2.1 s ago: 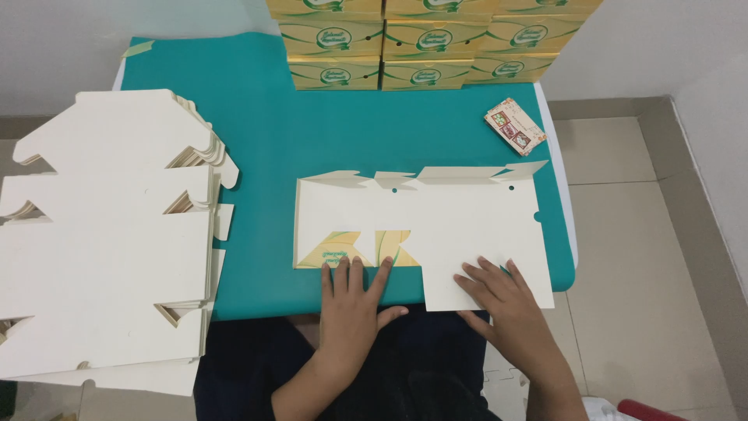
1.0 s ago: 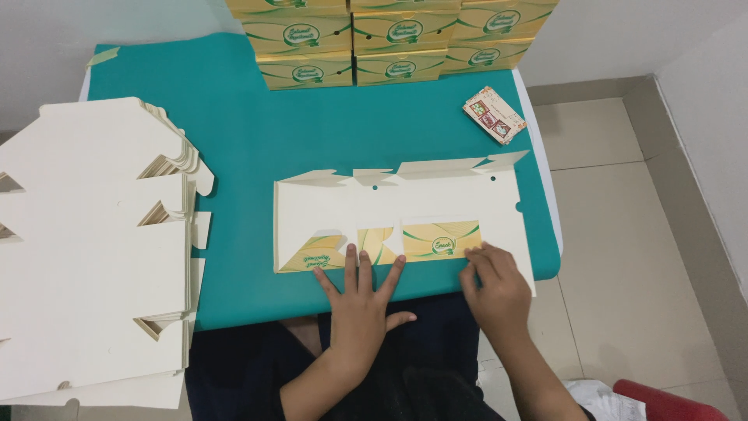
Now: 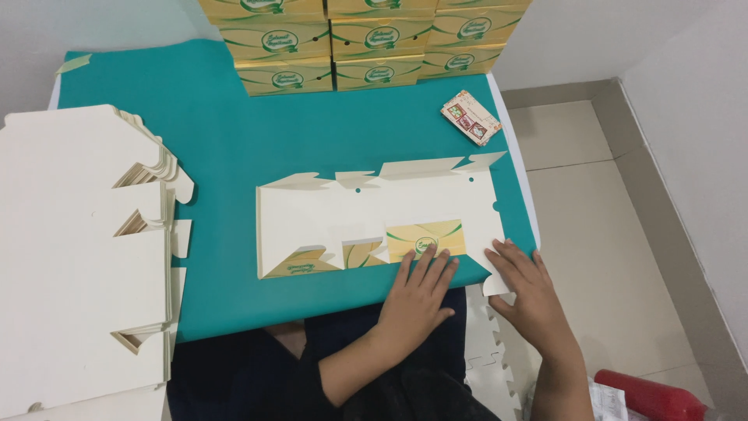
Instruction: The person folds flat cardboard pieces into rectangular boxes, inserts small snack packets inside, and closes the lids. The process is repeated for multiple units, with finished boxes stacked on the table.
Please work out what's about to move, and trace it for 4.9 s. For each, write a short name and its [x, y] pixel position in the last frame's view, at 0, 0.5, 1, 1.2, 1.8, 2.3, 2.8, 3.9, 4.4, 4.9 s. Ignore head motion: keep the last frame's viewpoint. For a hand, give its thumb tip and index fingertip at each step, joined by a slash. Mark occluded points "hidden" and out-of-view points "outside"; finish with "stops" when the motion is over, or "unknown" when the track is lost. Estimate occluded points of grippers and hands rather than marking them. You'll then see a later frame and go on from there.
yellow and white cardboard snack box: [383, 218] [382, 216] [383, 215] [372, 204] [350, 167] [355, 165] [344, 167] [345, 169] stops
left hand: [452, 313]/[456, 260] [471, 286]/[468, 252] [435, 254]/[449, 218] [406, 233]/[413, 221] [399, 200]/[401, 191] [403, 203]/[405, 196] [406, 203]/[404, 196] [365, 208]/[347, 176] [333, 225]/[320, 205] [347, 216]/[346, 211]
right hand: [494, 299]/[485, 251] [488, 241]/[490, 230] [503, 256]/[528, 228] [495, 248]/[491, 239] [441, 199]/[443, 188] [453, 197]/[453, 192] [420, 203]/[412, 186] [422, 206]/[416, 186] stops

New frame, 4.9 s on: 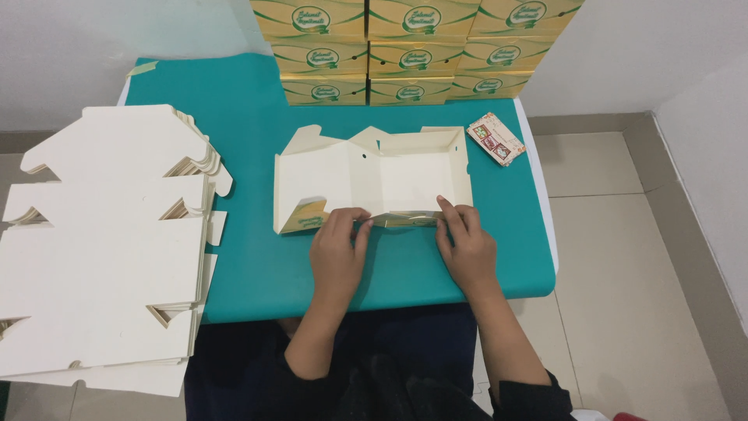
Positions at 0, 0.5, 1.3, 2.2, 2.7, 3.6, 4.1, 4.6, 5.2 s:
yellow and white cardboard snack box: [374, 181] [386, 179] [385, 173] [377, 185] [369, 190] [415, 216] [421, 213] [417, 198] [420, 185]
left hand: [368, 222]/[368, 218] [395, 216]/[399, 210] [400, 220]/[410, 215] [401, 236]/[398, 231] [350, 215]/[351, 214] [362, 215]/[356, 191] [367, 256]/[371, 242] [368, 243]/[367, 229] [385, 240]/[392, 220]
right hand: [444, 221]/[438, 200] [443, 221]/[437, 200] [442, 225]/[434, 211] [481, 224]/[493, 196] [459, 231]/[435, 226] [379, 298]/[370, 286] [425, 253]/[427, 223] [453, 248]/[442, 248] [441, 229]/[431, 225]

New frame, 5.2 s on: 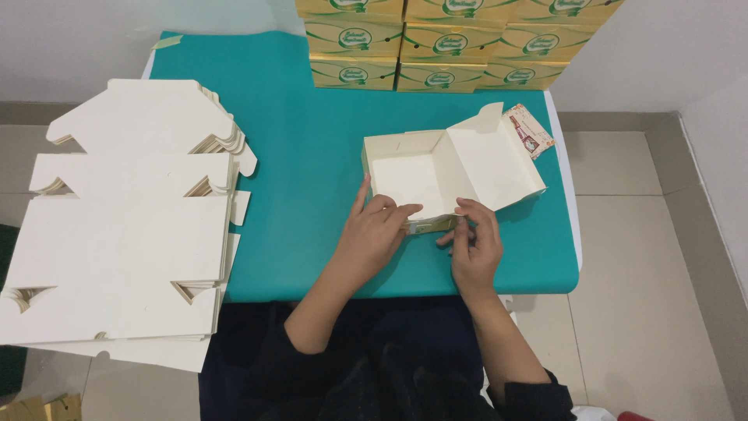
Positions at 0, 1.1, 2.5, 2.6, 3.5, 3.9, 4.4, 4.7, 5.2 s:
yellow and white cardboard snack box: [449, 173] [450, 172] [448, 169] [449, 168] [413, 194] [400, 185] [389, 185] [395, 182] [404, 187]
left hand: [409, 228]/[417, 208] [400, 227]/[403, 220] [407, 226]/[409, 215] [412, 231]/[414, 220] [366, 201]/[359, 179] [356, 202]/[354, 182] [353, 199]/[345, 181] [359, 200]/[353, 181] [363, 202]/[358, 182]
right hand: [468, 219]/[458, 214] [435, 226]/[424, 216] [418, 227]/[414, 213] [419, 227]/[414, 213] [448, 228]/[441, 207] [445, 203]/[449, 179] [518, 151]/[526, 135] [520, 150]/[519, 148] [537, 139]/[536, 134]

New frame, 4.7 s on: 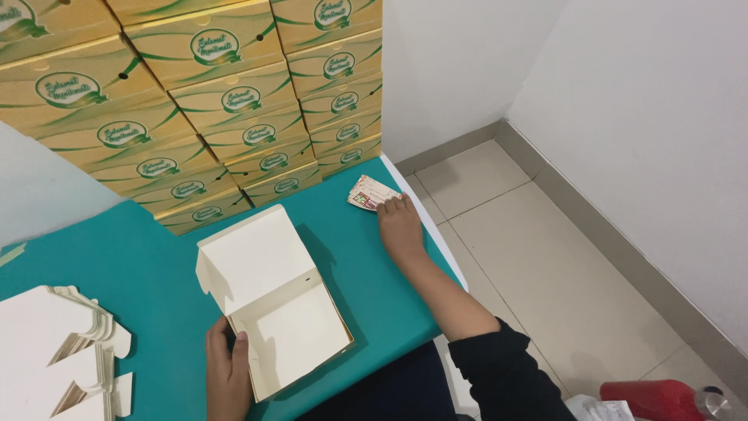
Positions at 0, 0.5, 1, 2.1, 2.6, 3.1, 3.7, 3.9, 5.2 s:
yellow and white cardboard snack box: [275, 298] [282, 300] [275, 303] [291, 276] [286, 244] [304, 267] [293, 276] [295, 277] [308, 276]
small printed snack packet: [375, 195] [363, 205] [264, 363] [261, 316] stops
left hand: [240, 335]/[235, 316] [245, 335]/[239, 315] [234, 343]/[235, 317] [224, 305]/[246, 277] [201, 274]/[226, 240] [243, 263]/[248, 239] [250, 281]/[233, 237] [251, 282]/[235, 240] [251, 287]/[242, 240]
right hand: [386, 211]/[384, 210] [376, 210]/[373, 207] [281, 332]/[264, 331] [344, 214]/[312, 236] [320, 225]/[314, 209] [349, 213]/[323, 205] [327, 254]/[314, 204] [324, 257]/[316, 205] [341, 259]/[332, 197]

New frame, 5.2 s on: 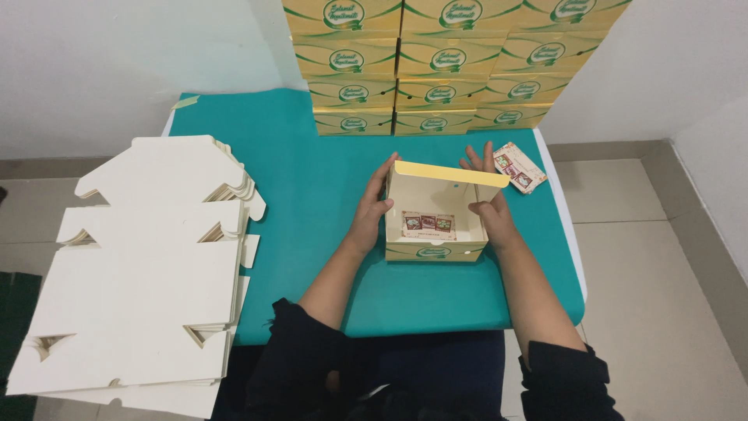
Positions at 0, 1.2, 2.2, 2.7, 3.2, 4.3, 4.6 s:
yellow and white cardboard snack box: [439, 212] [441, 216] [438, 212] [435, 211] [433, 211] [279, 156] [269, 144]
left hand: [392, 199]/[395, 154] [405, 237]/[416, 206] [398, 217]/[384, 181] [397, 228]/[389, 210] [400, 228]/[392, 213] [260, 189]/[243, 186] [245, 169]/[226, 167]
right hand: [471, 209]/[490, 145] [492, 245]/[497, 204] [502, 229]/[500, 198] [495, 238]/[492, 214] [481, 240]/[485, 216] [326, 175]/[332, 153] [313, 164]/[326, 133]

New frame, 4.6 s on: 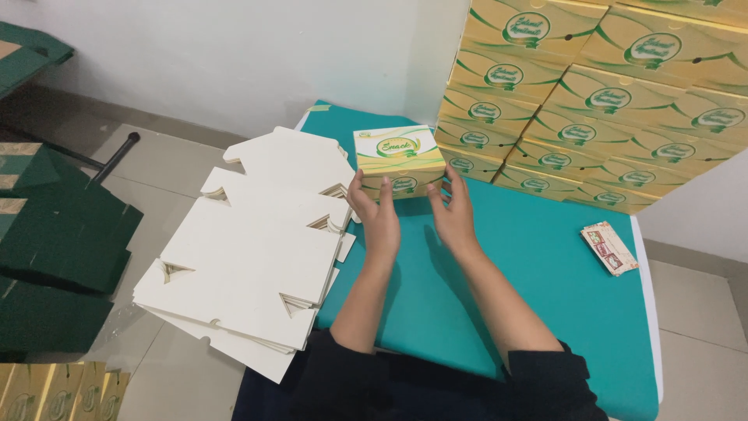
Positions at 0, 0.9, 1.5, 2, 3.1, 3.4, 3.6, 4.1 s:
yellow and white cardboard snack box: [399, 161] [401, 124] stops
flat die-cut cardboard box blank: [255, 227] [255, 227] [259, 228] [273, 234] [450, 273] [491, 287] [495, 281] [487, 282]
left hand: [384, 177]/[359, 171] [382, 130]/[363, 132] [355, 178]/[353, 160] [184, 301]/[175, 277] [409, 366]/[429, 353] [450, 364]/[478, 356] [471, 328]/[481, 309] [471, 368]/[477, 327]
right hand: [430, 188]/[446, 166] [401, 177]/[422, 156] [334, 244]/[331, 212] [304, 346]/[302, 309] [541, 390]/[522, 375] [577, 411]/[565, 388] [542, 378]/[582, 358] [477, 367]/[480, 333]

